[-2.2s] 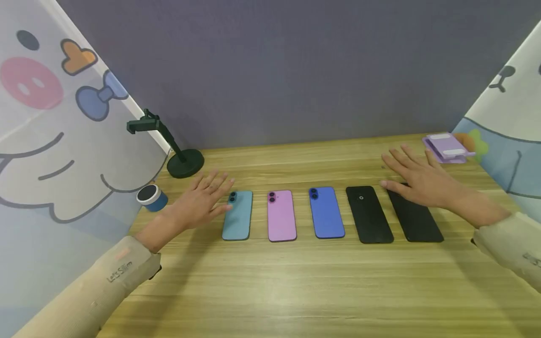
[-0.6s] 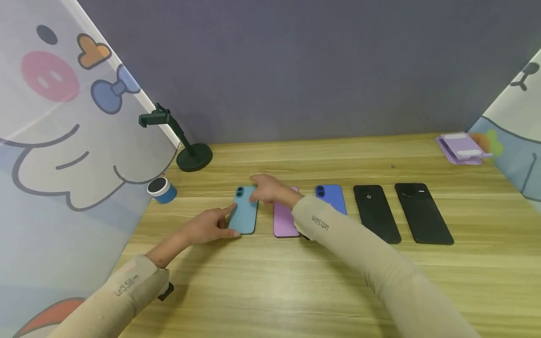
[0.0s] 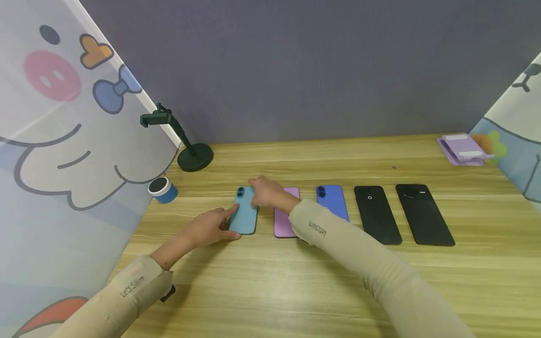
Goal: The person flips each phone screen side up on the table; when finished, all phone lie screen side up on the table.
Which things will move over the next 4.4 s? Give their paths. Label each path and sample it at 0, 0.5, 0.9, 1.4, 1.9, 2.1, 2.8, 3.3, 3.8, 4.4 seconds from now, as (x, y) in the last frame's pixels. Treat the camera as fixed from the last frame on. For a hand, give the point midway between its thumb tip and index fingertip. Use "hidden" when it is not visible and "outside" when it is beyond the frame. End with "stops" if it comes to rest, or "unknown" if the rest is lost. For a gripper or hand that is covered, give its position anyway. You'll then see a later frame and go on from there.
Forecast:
left hand: (236, 223) (237, 223) (237, 224) (236, 225) (236, 225) (236, 224) (236, 222) (236, 224) (249, 224) (254, 224)

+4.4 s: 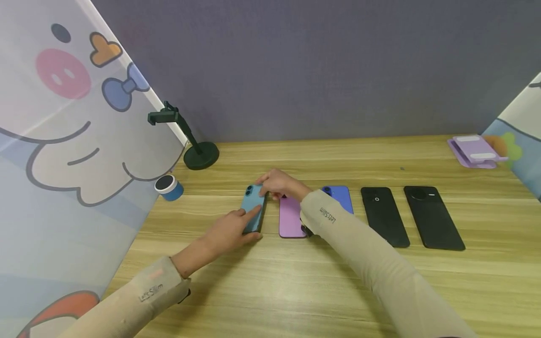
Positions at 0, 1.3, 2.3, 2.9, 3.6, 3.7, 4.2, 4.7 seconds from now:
teal phone: (253, 209) (251, 209) (249, 203) (246, 198) (243, 196) (243, 197) (247, 194) (247, 193)
left hand: (259, 223) (256, 221) (247, 213) (241, 210) (231, 201) stops
right hand: (254, 191) (254, 191) (253, 180) (256, 180) (256, 180) (256, 181) (258, 181) (255, 177)

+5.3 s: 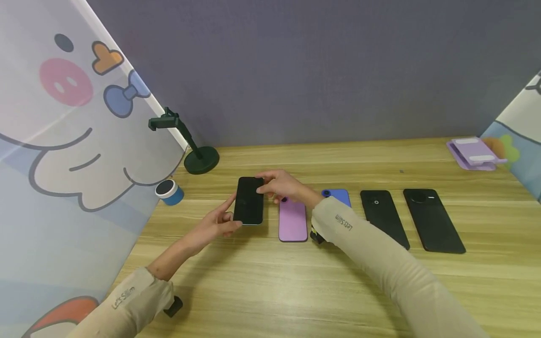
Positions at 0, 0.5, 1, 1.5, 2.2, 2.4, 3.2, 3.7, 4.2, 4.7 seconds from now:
teal phone: (249, 201) (251, 207) (250, 210) (249, 212) stops
left hand: (236, 209) (238, 215) (237, 217) (237, 220) (237, 222) (237, 222) (240, 226) stops
right hand: (252, 185) (254, 192) (254, 196) (253, 198) stops

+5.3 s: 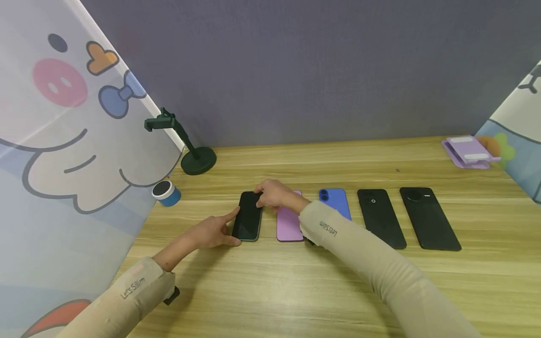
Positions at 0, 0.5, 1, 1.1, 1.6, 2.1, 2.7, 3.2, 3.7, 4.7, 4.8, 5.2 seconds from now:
left hand: (237, 228) (237, 228) (233, 217) (235, 211) (272, 218) (284, 233) stops
right hand: (252, 201) (252, 201) (263, 191) (273, 189) (296, 192) (294, 195) (293, 197) (293, 197) (293, 195) stops

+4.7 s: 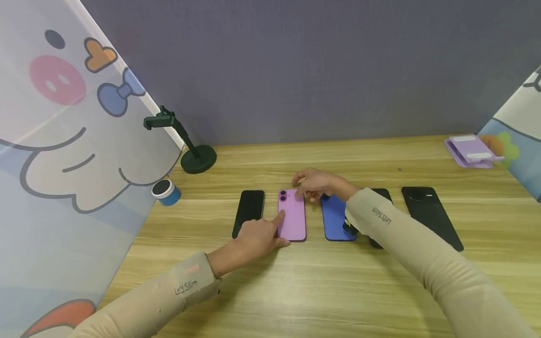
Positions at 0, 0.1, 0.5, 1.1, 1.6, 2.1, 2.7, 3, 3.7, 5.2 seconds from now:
left hand: (287, 230) (287, 230) (286, 230) (286, 231) (286, 231) (286, 230) (287, 230) (287, 230) (307, 229) (296, 220)

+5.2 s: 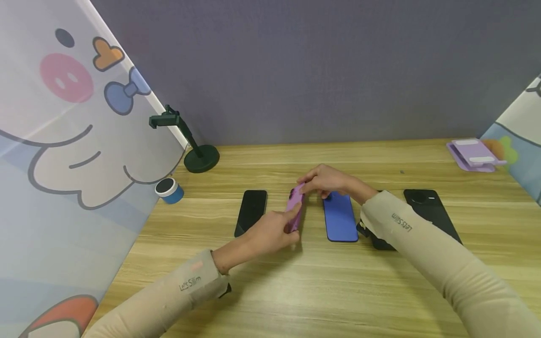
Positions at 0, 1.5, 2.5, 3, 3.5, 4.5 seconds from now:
pink phone: (295, 207) (287, 200) (294, 197) (294, 200) (294, 205) (293, 213)
left hand: (298, 220) (275, 204) (283, 206) (285, 209) (284, 213) (284, 223)
right hand: (298, 188) (299, 187) (301, 178) (300, 181) (300, 188) (298, 199)

